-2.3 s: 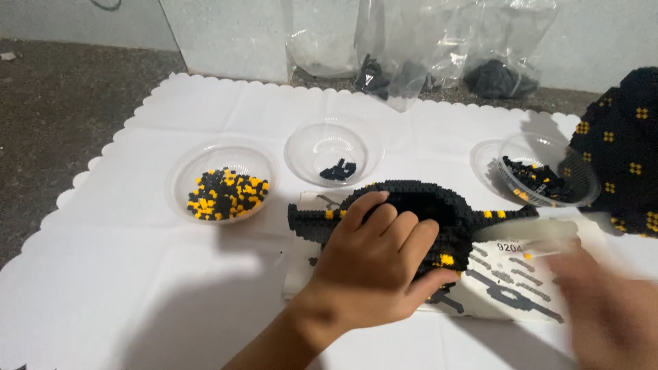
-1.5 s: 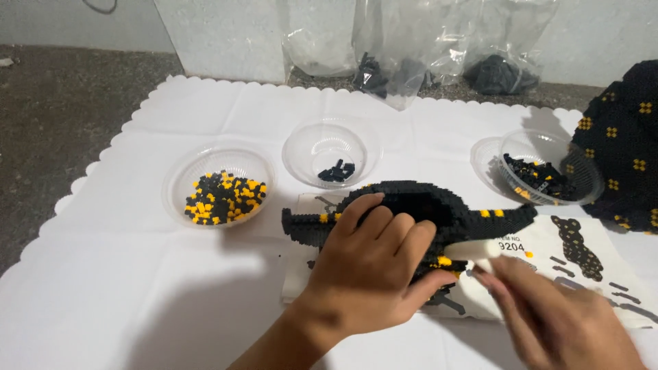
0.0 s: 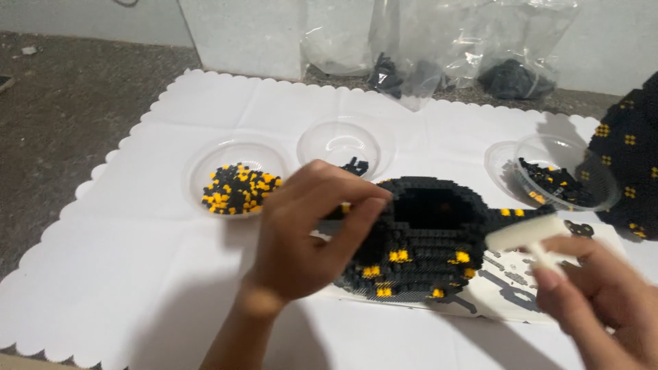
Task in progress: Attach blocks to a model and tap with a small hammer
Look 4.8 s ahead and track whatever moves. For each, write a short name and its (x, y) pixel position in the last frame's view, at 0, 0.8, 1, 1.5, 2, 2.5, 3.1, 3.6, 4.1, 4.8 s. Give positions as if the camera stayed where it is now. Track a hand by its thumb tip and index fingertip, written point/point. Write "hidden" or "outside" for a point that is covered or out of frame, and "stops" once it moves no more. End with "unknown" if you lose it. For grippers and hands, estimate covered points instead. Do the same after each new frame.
small white hammer: (541, 252) (548, 138) (427, 230) (406, 248) (437, 269) (412, 260) (371, 237) (369, 234) (368, 227) (360, 212)
hollow black and yellow block model: (416, 236) (403, 237) stops
left hand: (375, 199)/(381, 199) (447, 240)/(466, 208) (342, 254)/(356, 251) (276, 257)/(330, 241) (284, 255)/(356, 242) (303, 270)/(370, 246) (243, 259)/(278, 226) (246, 274)/(321, 232) (267, 277)/(338, 240) (253, 276)/(292, 234)
right hand: (540, 273)/(533, 258) (523, 161)/(517, 132) (572, 180)/(567, 182) (550, 242)/(544, 234) (538, 237)/(536, 234) (539, 238)/(533, 233) (532, 238)/(526, 237) (531, 235)/(525, 234) (525, 239)/(517, 239) (523, 240)/(515, 239)

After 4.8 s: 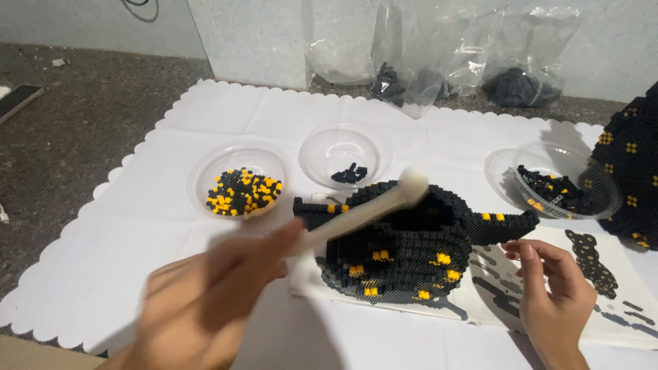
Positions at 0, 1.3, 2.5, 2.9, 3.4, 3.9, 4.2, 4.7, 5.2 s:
small white hammer: (355, 216) (449, 244) (440, 234) (316, 179) (210, 262) (221, 278) stops
hollow black and yellow block model: (399, 242) (399, 242) (399, 242) (399, 242) (399, 242) (384, 250) (390, 258) (382, 260) (387, 255)
left hand: (252, 274)/(289, 234) (315, 277)/(396, 244) (355, 255)/(403, 222) (243, 226)/(269, 179) (180, 302)/(197, 271) (246, 310)/(265, 290) (370, 227)/(389, 244) (372, 246)/(399, 252) (380, 243)/(409, 241)
right hand: (528, 249)/(520, 248) (520, 250)/(513, 248) (518, 251)/(510, 247) (517, 252)/(510, 247) (408, 216)/(387, 223) (404, 254)/(387, 243) (410, 264)/(400, 251) (421, 261)/(400, 256) (422, 255)/(393, 247)

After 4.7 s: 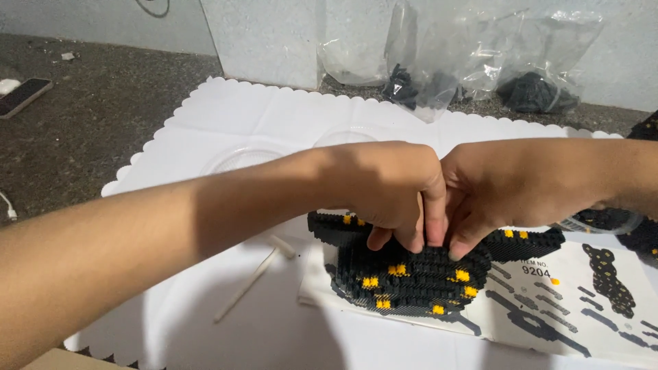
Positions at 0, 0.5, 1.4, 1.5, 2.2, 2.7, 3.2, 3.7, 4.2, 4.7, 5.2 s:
small white hammer: (255, 275) (255, 275) (255, 275) (255, 275) (255, 275) (255, 275) (255, 275) (255, 275) (255, 275) (255, 275) (270, 251)
hollow black and yellow block model: (413, 255) (416, 252) (416, 245) (418, 245) (415, 242) (420, 239) (420, 241) (422, 240) (422, 243) (419, 248) (409, 243)
left hand: (407, 240)/(432, 248) (414, 238)/(441, 237) (393, 207)/(410, 217) (412, 226)/(422, 202) (410, 225)/(421, 186) (411, 234)/(412, 160) (417, 234)/(426, 166) (420, 234)/(428, 172) (421, 239)/(434, 170) (417, 237)/(431, 183) (279, 273)/(267, 259)
right hand: (453, 257)/(430, 252) (453, 251)/(422, 243) (434, 239)/(415, 235) (434, 240)/(416, 234) (428, 232)/(411, 242) (435, 219)/(424, 237) (437, 222)/(413, 243) (444, 224)/(441, 243) (451, 250)/(421, 253) (438, 259)/(414, 246) (431, 250)/(405, 222)

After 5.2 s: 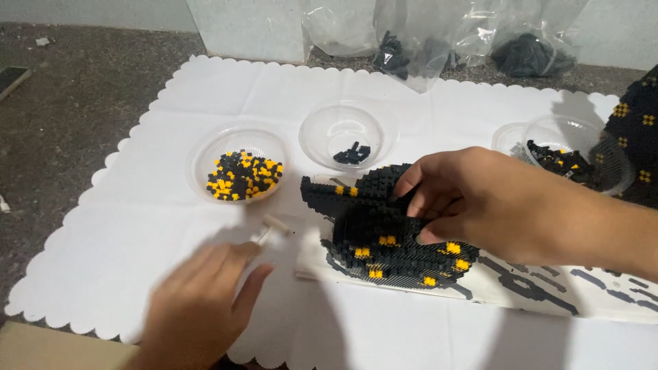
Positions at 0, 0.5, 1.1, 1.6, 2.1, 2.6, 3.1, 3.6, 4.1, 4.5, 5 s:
small white hammer: (257, 243) (284, 223) (386, 232) (378, 217) (391, 229) (368, 226) (372, 235) (385, 229) (387, 233) (380, 237) (343, 240)
hollow black and yellow block model: (405, 226) (407, 230) (411, 230) (413, 235) (417, 235) (416, 236) (420, 236) (422, 240) (422, 240) (421, 236) (418, 241)
left hand: (268, 265)/(255, 250) (248, 304)/(258, 245) (323, 294)/(341, 264) (300, 299)/(342, 230) (288, 308)/(353, 242) (291, 298)/(343, 229) (286, 306)/(355, 238) (293, 310)/(351, 238) (293, 312)/(353, 245) (298, 313)/(355, 243) (272, 302)/(326, 247)
right hand: (427, 236)/(400, 206) (428, 241)/(405, 214) (432, 240)/(412, 210) (433, 245)/(415, 211) (439, 245)/(420, 210) (432, 249)/(414, 207) (439, 244)/(411, 194) (437, 256)/(407, 192) (439, 254)/(413, 191) (436, 249)/(411, 190) (532, 246)/(525, 223)

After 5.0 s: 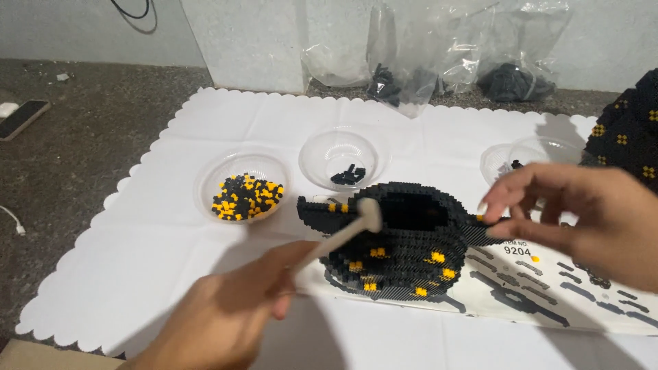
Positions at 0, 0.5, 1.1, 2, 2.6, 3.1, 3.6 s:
small white hammer: (331, 244) (364, 223) (393, 225) (409, 235) (379, 228) (353, 230) (344, 229)
left hand: (264, 296)/(314, 248) (321, 265)/(345, 235) (322, 277)/(365, 227) (350, 276)/(388, 236) (318, 278)/(355, 233) (279, 289)/(326, 236) (271, 287)/(325, 233)
right hand: (496, 240)/(487, 220) (419, 242)/(389, 216) (427, 235)/(393, 209) (452, 237)/(411, 217) (448, 246)/(414, 220) (415, 248)/(392, 217) (400, 246)/(384, 212)

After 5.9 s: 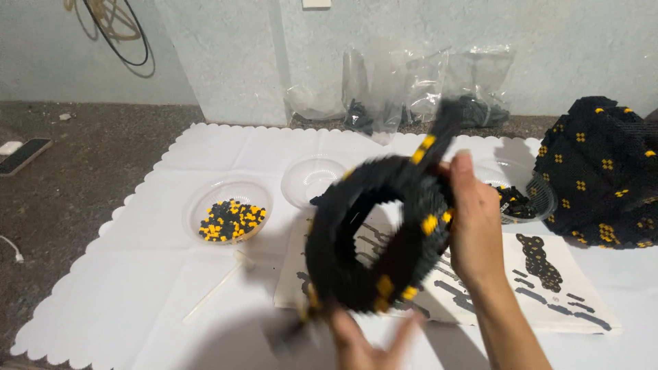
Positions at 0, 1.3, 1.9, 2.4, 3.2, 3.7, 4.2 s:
small white hammer: (220, 284) (220, 284) (228, 268) (340, 189) (353, 209) (354, 206) (346, 194)
hollow black and yellow block model: (378, 232) (386, 202) (376, 212) (371, 220) stops
left hand: (394, 285)/(313, 265) (313, 231)/(295, 208) (215, 284)/(222, 272) (315, 198)/(327, 187) (327, 220)/(344, 200) (320, 219)/(346, 203) (319, 207)/(341, 190)
right hand: (456, 154)/(406, 186) (434, 202)/(433, 195) (416, 218)/(425, 205) (407, 227)/(415, 216) (411, 230)/(415, 211) stops

